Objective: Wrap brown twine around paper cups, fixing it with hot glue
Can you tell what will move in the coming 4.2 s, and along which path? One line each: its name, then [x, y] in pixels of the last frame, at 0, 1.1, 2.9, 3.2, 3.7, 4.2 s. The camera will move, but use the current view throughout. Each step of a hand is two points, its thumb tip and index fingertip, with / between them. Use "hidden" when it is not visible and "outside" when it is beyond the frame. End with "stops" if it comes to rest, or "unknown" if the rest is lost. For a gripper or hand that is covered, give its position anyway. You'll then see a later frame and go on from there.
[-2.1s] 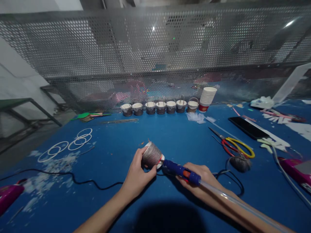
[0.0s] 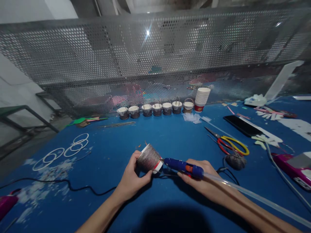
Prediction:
twine-wrapped paper cup: [150, 159] [150, 159] [145, 157] [143, 157] [147, 161] [151, 164]
blue hot glue gun: [184, 168] [185, 168] [180, 140] [181, 141] stops
brown twine strand: hidden hidden [189, 175] [189, 175] [208, 173] [206, 172]
left hand: [150, 169]/[146, 161] [150, 169]/[147, 164] [150, 165]/[143, 156] [148, 163]/[141, 155] [151, 167]/[144, 160] [156, 170]/[151, 165]
right hand: [179, 172]/[187, 180] [180, 172]/[190, 180] [177, 143]/[176, 145] [186, 146]/[193, 150] [158, 177]/[161, 166] [163, 169]/[161, 173]

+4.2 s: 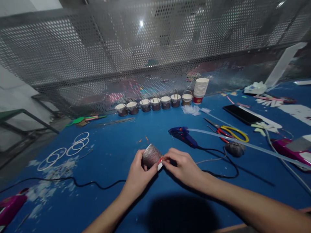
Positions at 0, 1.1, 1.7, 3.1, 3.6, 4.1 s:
brown twine strand: [206, 161] [208, 160] [208, 159] [208, 160] [182, 165] [189, 165]
left hand: [157, 162]/[151, 158] [158, 165]/[152, 161] [155, 166]/[152, 163] [154, 163]/[151, 149] [152, 160]/[145, 147] [151, 161]/[144, 148]
right hand: [164, 161]/[162, 165] [166, 160]/[165, 165] [167, 160]/[167, 165] [167, 162]/[163, 161] [182, 156]/[183, 161] unknown

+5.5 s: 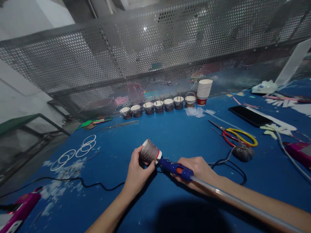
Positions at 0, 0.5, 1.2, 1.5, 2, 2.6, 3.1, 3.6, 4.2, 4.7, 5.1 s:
blue hot glue gun: [176, 170] [177, 169] [181, 165] [182, 162] [183, 160] [185, 159] [184, 163] [186, 151] [182, 164] [184, 140] [187, 142]
right hand: [175, 172]/[178, 172] [175, 172]/[178, 173] [176, 168]/[183, 171] [176, 166]/[185, 170] [178, 164]/[187, 169] [179, 164]/[186, 170] [178, 168]/[188, 173] [181, 157]/[184, 165] [177, 170]/[183, 174] [181, 142]/[181, 144] [189, 148]/[198, 150]

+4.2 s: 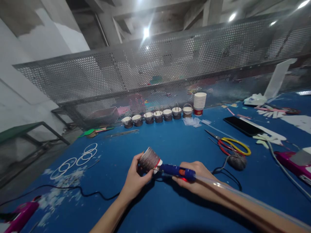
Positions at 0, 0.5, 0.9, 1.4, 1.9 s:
twine-wrapped paper cup: [150, 160] [149, 159] [147, 159] [151, 163] [154, 166]
blue hot glue gun: [179, 172] [182, 149] [185, 150] stops
brown twine strand: hidden [184, 175] [184, 175] [200, 169] [203, 168]
left hand: [151, 169]/[146, 157] [151, 167]/[145, 156] [149, 167]/[142, 155] [153, 172]/[146, 160] [157, 173]/[153, 162]
right hand: [174, 177]/[180, 181] [179, 151]/[179, 153] [187, 157]/[195, 158] [159, 179]/[161, 166] [163, 172]/[162, 177]

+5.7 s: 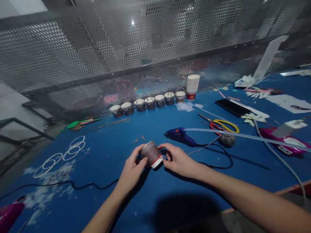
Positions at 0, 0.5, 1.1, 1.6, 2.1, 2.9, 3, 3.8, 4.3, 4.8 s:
twine-wrapped paper cup: [152, 155] [151, 154] [151, 156] [150, 156] [150, 156] [143, 150] [144, 150] stops
blue hot glue gun: [178, 136] [178, 136] [178, 136] [178, 136] [178, 136] [178, 136] [178, 136] [177, 154] [175, 159] [176, 156]
brown twine strand: [198, 150] [199, 150] [198, 150] [197, 150] [197, 149] [190, 148] [180, 156] hidden hidden hidden
left hand: [147, 157]/[149, 147] [153, 162]/[149, 150] [154, 162]/[149, 154] [154, 163]/[146, 160] [154, 162]/[145, 161] [145, 156]/[136, 155] [146, 156]/[138, 155] [148, 155]/[142, 153] [149, 155]/[142, 155] [149, 156]/[143, 151]
right hand: [163, 161]/[157, 150] [163, 159]/[160, 159] [162, 157]/[162, 162] [162, 160]/[163, 162] [161, 159]/[162, 163] [195, 148]/[196, 151] [190, 142]/[191, 141] [172, 158]/[178, 161] [171, 163]/[175, 164] [172, 161]/[177, 163]

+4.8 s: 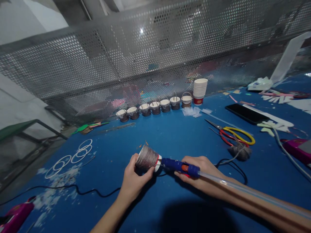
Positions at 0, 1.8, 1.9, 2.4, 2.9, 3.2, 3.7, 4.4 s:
blue hot glue gun: [181, 168] [180, 164] [182, 161] [186, 160] [183, 169] [182, 173] [186, 165] [188, 159]
left hand: [152, 166]/[146, 160] [146, 166]/[140, 155] [147, 166]/[141, 155] [151, 167]/[148, 159] [152, 167]/[148, 163] [152, 168]/[148, 163] [151, 172]/[149, 162] [151, 174]/[146, 157]
right hand: [176, 173]/[182, 176] [176, 171]/[182, 173] [179, 168]/[183, 171] [182, 166]/[189, 170] [178, 174]/[186, 179] [178, 177]/[185, 181] [181, 171]/[188, 176] [183, 168]/[190, 175]

